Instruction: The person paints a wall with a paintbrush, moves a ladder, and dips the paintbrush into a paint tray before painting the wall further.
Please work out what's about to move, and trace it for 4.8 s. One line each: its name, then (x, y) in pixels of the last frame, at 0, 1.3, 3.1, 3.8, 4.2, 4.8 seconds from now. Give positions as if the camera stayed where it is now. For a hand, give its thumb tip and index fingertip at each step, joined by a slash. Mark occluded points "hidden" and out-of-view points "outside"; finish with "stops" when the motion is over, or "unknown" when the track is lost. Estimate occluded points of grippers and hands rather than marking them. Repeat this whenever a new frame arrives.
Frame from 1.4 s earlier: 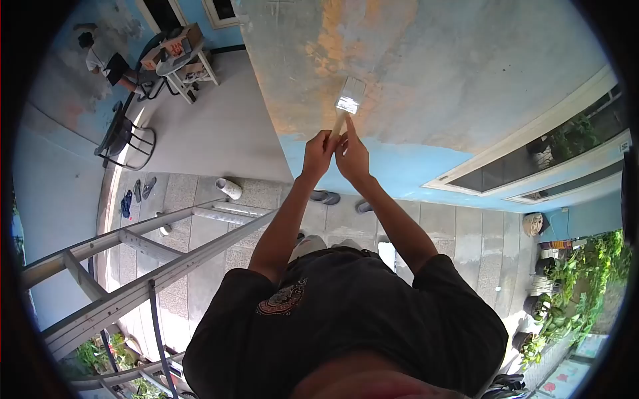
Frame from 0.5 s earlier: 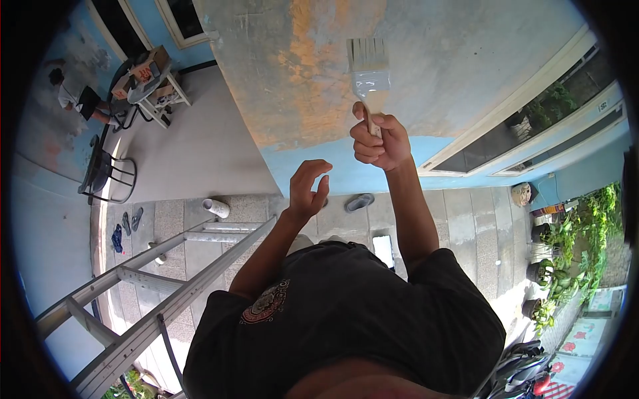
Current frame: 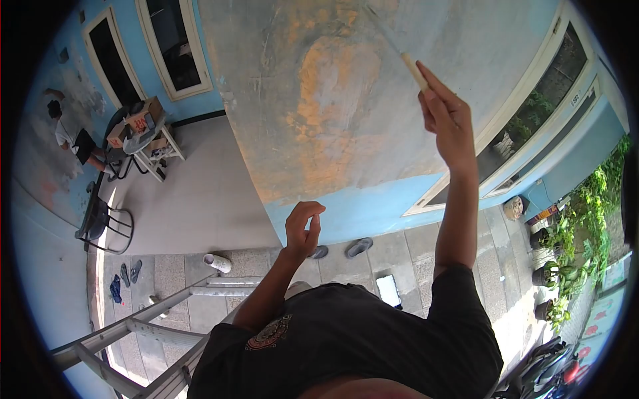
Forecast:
paintbrush with orange-tipped handle: (404, 57) (338, 108) hidden (423, 114) (414, 137) (403, 166)
right hand: (426, 90)/(418, 67) (338, 140)/(338, 114) unknown

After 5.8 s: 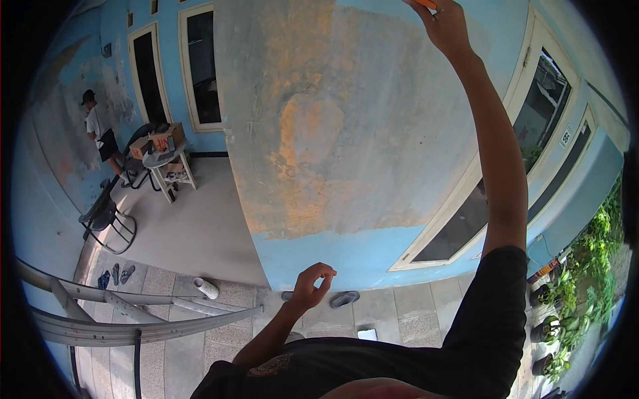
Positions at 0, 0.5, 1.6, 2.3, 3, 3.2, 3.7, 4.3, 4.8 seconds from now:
paintbrush with orange-tipped handle: (417, 2) (380, 22) (347, 1) hidden hidden hidden (368, 159) (366, 196) (349, 195)
left hand: (330, 276)/(333, 274) (321, 266)/(323, 265) (308, 248)/(310, 246) (322, 253)/(324, 253) (335, 261)/(337, 261) (337, 264)/(338, 263) unknown
right hand: (408, 6)/outside (389, 18)/(389, 18) (355, 12)/(351, 6) outside (422, 50)/(422, 48) (405, 46)/(406, 42) (372, 169)/(370, 164) (371, 203)/(372, 200) (379, 121)/(379, 116)

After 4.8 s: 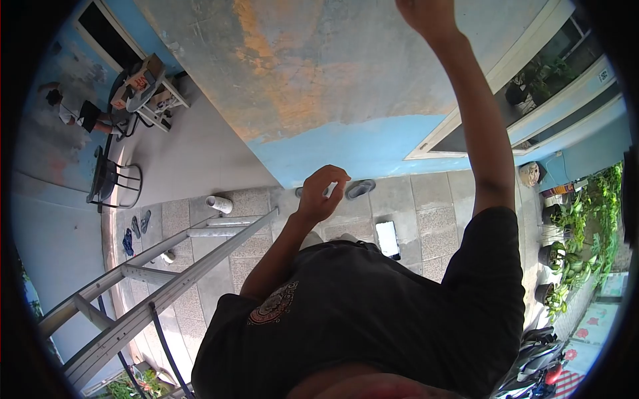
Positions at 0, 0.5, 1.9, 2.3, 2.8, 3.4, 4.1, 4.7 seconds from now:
paintbrush with orange-tipped handle: (348, 82) (323, 83) (358, 92) (346, 139) (398, 73) (373, 111) (377, 130) (439, 71)
left hand: (340, 182)/(345, 181) (324, 183)/(325, 180) (311, 184)/(314, 181) (318, 192)/(322, 190) (331, 206)/(335, 203) (343, 222)/(346, 219) (348, 216)/(351, 214) (353, 220)/(356, 218)
right hand: outside (328, 94)/(325, 90) (360, 114)/(356, 110) (350, 147)/(347, 144) (399, 98)/(395, 93) (380, 122)/(379, 120) (376, 146)/(373, 144) (436, 87)/(435, 82)

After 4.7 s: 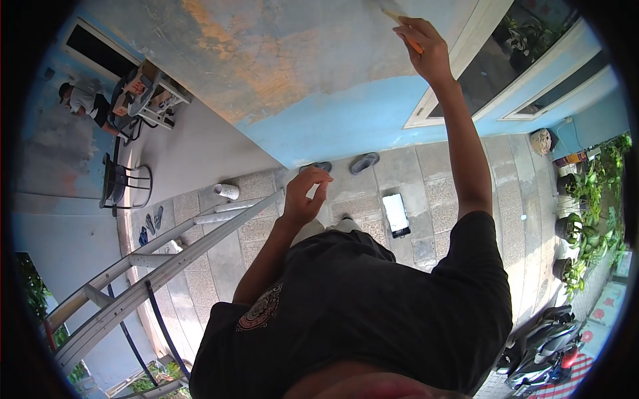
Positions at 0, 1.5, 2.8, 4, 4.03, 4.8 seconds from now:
paintbrush with orange-tipped handle: (397, 19) (357, 199) (259, 213) (149, 242) (151, 235) (160, 224)
aluminium stepladder: (147, 271) (147, 271) (147, 271) (182, 335) stops
left hand: (326, 183)/(329, 181) (262, 235)/(266, 232) outside (211, 388)/(216, 386) stops
right hand: (399, 36)/(395, 31) (375, 213)/(376, 207) (262, 201)/(263, 198) (155, 251)/(158, 244) (159, 243)/(161, 237) (163, 230)/(167, 227)

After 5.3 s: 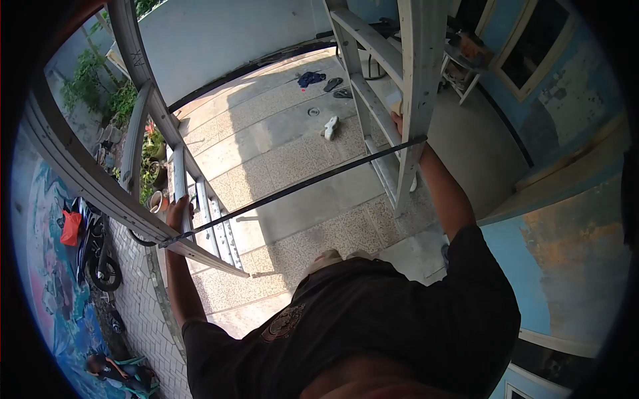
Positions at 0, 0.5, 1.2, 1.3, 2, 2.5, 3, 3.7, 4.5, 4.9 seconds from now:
paintbrush with orange-tipped handle: (397, 108) (418, 122) (445, 144) (452, 178) (481, 324) (451, 398) (460, 396) (447, 386) (431, 358) (434, 355)
aluminium stepladder: (280, 155) (289, 151) (294, 175) (297, 103) stops
left hand: (185, 195)/(189, 202) (196, 192)/(200, 199) (202, 232)/(198, 227) (203, 244)/(202, 243) (433, 265)/(436, 262) (459, 359)/(459, 358) (490, 354)/(488, 355) (479, 362)/(478, 362) (441, 338)/(440, 339) (441, 343)/(441, 344)
right hand: (404, 106)/(393, 110) (410, 108)/(399, 111) (438, 152)/(432, 155) (443, 184)/(436, 187) (468, 332)/(472, 327) outside/(443, 398) outside (443, 393)/(441, 390) (431, 361)/(427, 360) (434, 357)/(433, 357)

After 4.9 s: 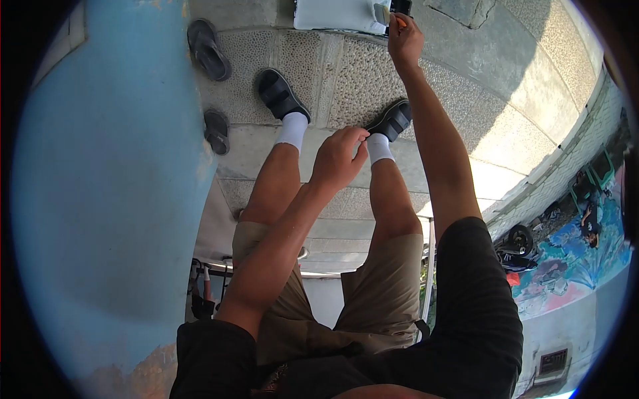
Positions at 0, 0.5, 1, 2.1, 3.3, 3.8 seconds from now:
paintbrush with orange-tipped handle: (386, 17) (382, 24) (393, 22) (550, 140) hidden outside
left hand: (363, 145)/(365, 135) (368, 142)/(371, 132) (372, 141)/(373, 132) (378, 233)/(380, 222) outside outside
right hand: (390, 16)/(392, 15) (380, 28)/(383, 26) (400, 27)/(400, 28) (561, 158)/(564, 141) unknown

